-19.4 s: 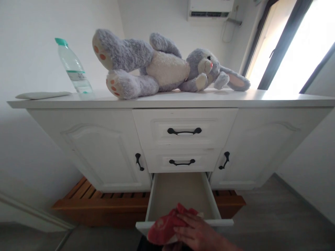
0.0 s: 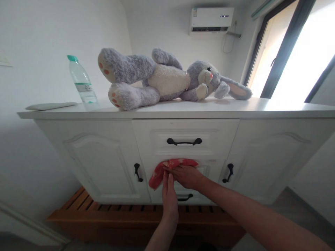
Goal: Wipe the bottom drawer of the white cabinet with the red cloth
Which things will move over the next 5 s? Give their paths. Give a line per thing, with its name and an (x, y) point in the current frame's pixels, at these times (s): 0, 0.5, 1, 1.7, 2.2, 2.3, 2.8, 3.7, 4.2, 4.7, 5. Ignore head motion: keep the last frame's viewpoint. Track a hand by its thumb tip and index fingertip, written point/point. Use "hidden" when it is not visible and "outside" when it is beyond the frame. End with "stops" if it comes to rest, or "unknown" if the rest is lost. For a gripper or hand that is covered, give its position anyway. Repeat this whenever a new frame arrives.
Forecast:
red and cream cloth: (169, 167) (210, 166) (208, 180) (165, 183) (161, 172) (164, 171) (188, 172) (161, 184) (156, 175) (185, 163) (181, 171)
left hand: (169, 175)/(166, 170) (208, 173)/(205, 168) (204, 182)/(204, 180) (158, 185)/(162, 181) (154, 176)/(158, 171) unknown
right hand: (175, 177)/(164, 168) (218, 176)/(204, 170) (220, 190)/(203, 183) (170, 193)/(160, 185) (160, 187)/(156, 176) (164, 186)/(159, 175) (200, 180)/(193, 171) (172, 191)/(166, 184) (167, 186)/(163, 174) unknown

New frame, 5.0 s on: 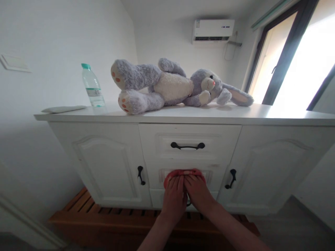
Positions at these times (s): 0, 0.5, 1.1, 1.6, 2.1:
red and cream cloth: (184, 174) (182, 175) (183, 179) (188, 202) (187, 200)
left hand: (182, 192)/(183, 177) (181, 184)/(183, 174) (183, 194)/(188, 186) (182, 217)/(186, 204) (178, 211)/(182, 200)
right hand: (186, 187)/(180, 179) (186, 180)/(179, 177) (188, 192)/(184, 190) (186, 210)/(181, 206) (186, 205)/(181, 203)

